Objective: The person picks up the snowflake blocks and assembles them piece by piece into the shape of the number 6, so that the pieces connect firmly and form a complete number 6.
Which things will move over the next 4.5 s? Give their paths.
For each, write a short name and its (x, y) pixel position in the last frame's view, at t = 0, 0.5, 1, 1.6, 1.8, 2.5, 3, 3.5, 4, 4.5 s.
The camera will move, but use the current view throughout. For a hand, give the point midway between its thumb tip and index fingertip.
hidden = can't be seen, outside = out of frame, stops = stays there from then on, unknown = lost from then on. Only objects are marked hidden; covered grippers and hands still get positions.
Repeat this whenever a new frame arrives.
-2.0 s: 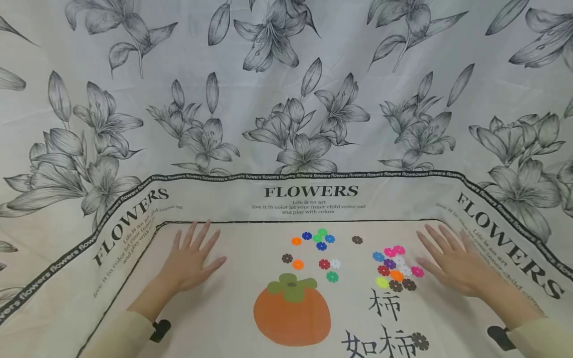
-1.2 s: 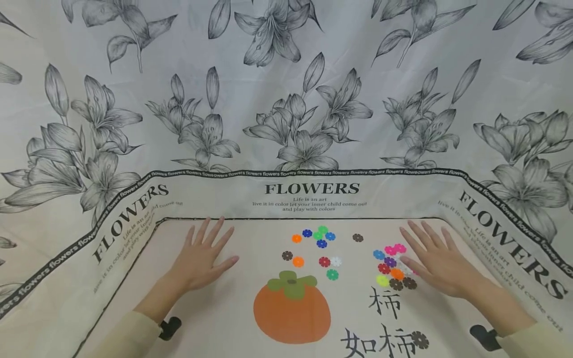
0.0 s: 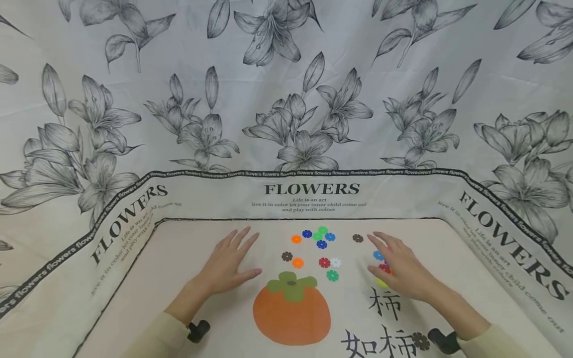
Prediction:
orange snowflake block: (298, 263) (298, 263) (298, 263) (298, 263) (298, 263) (298, 263) (298, 263) (300, 262) (306, 264) (313, 261)
left hand: (269, 250) (276, 249) (280, 247) (285, 247) (287, 250) (293, 253) (295, 254) stops
right hand: (376, 251) (363, 252) (349, 255) (328, 257) (321, 260) (311, 262) (307, 262) (310, 263) (316, 263) (323, 257)

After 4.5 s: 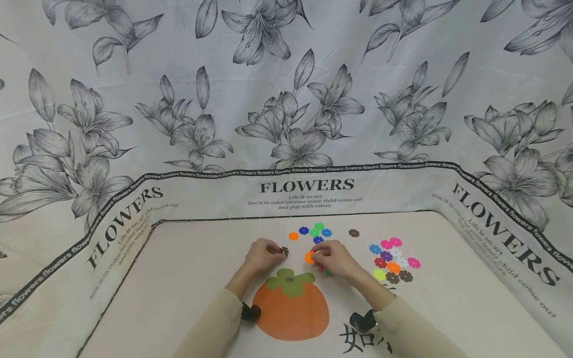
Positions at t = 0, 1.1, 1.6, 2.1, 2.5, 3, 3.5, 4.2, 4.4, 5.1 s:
brown snowflake block: (284, 252) (291, 260) (293, 260) (294, 260) (295, 262) (298, 266) (298, 265) (295, 264) (295, 266) (296, 271)
orange snowflake block: (310, 258) (309, 259) (304, 258) (303, 258) (304, 259) (303, 262) (304, 259) (299, 258) (300, 261) (303, 267)
green snowflake block: (328, 272) (328, 272) (328, 272) (328, 272) (328, 272) (328, 272) (328, 272) (329, 273) (329, 271) (315, 264)
left hand: (292, 255) (301, 263) (303, 263) (304, 263) (306, 265) (310, 268) (308, 265) (303, 264) (303, 266) (305, 270)
right hand: (320, 253) (319, 255) (316, 254) (313, 255) (313, 257) (312, 259) (333, 258) (338, 269) (337, 271) (325, 260)

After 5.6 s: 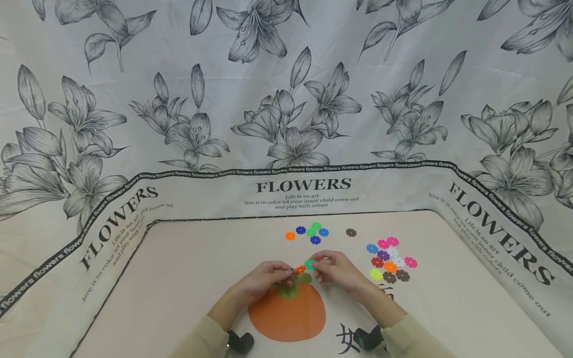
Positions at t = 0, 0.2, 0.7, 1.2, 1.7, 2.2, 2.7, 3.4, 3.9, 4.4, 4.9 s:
green snowflake block: (310, 266) (310, 266) (307, 267) (308, 269) (307, 271) (304, 272) (303, 272) (301, 270) stops
right hand: (319, 261) (319, 262) (317, 265) (318, 273) (316, 275) (313, 271) (309, 272) (336, 254) (339, 256) (340, 258) (332, 264)

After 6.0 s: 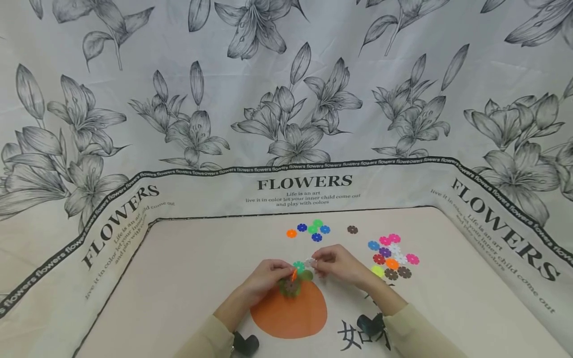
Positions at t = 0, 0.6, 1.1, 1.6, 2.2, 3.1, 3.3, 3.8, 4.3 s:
brown snowflake block: (290, 286) (291, 287) (294, 291) (293, 291) (300, 294) stops
right hand: (320, 263) (316, 263) (313, 262) (311, 263) (308, 264) (325, 237) (327, 236) (328, 237) (329, 244)

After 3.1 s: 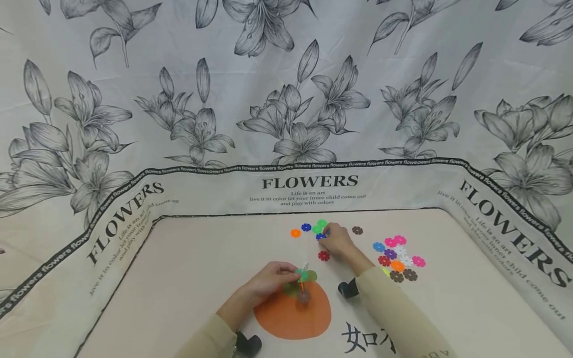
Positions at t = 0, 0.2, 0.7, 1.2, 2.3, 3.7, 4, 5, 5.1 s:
brown snowflake block: (304, 296) (304, 296) (304, 296) (304, 297) (302, 298) (301, 302) (304, 301) (295, 310) (295, 310)
orange snowflake block: (303, 285) (303, 285) (303, 285) (302, 286) (302, 286) (300, 291) (303, 290) (293, 298) (293, 298)
green snowflake block: (303, 275) (303, 275) (303, 275) (302, 276) (303, 275) (302, 280) (304, 279) (291, 287) (291, 287)
white snowflake block: (306, 266) (307, 266) (307, 265) (306, 267) (306, 268) (304, 273) (306, 271) (296, 277) (297, 277)
dark blue snowflake block: (320, 237) (320, 237) (321, 239) (323, 247) (312, 259) (311, 266) (312, 265) (302, 271) (302, 272)
right hand: (330, 237) (332, 236) (332, 238) (334, 244) (325, 257) (320, 263) (321, 261) (321, 257) (326, 254)

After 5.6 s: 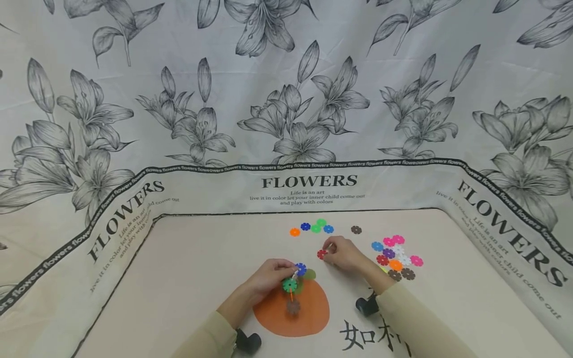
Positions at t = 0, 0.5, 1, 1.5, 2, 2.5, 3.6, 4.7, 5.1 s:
brown snowflake block: (294, 308) (293, 308) (295, 308) (297, 308) (302, 305) (306, 302) (311, 303) stops
orange snowflake block: (292, 296) (292, 296) (293, 296) (294, 296) (297, 295) (300, 294) (304, 295) stops
red snowflake block: (322, 255) (324, 255) (322, 257) (313, 260) (308, 261) stops
right hand: (332, 253) (335, 255) (333, 258) (325, 258) (319, 260) (314, 257) (311, 256) (337, 237) (339, 228)

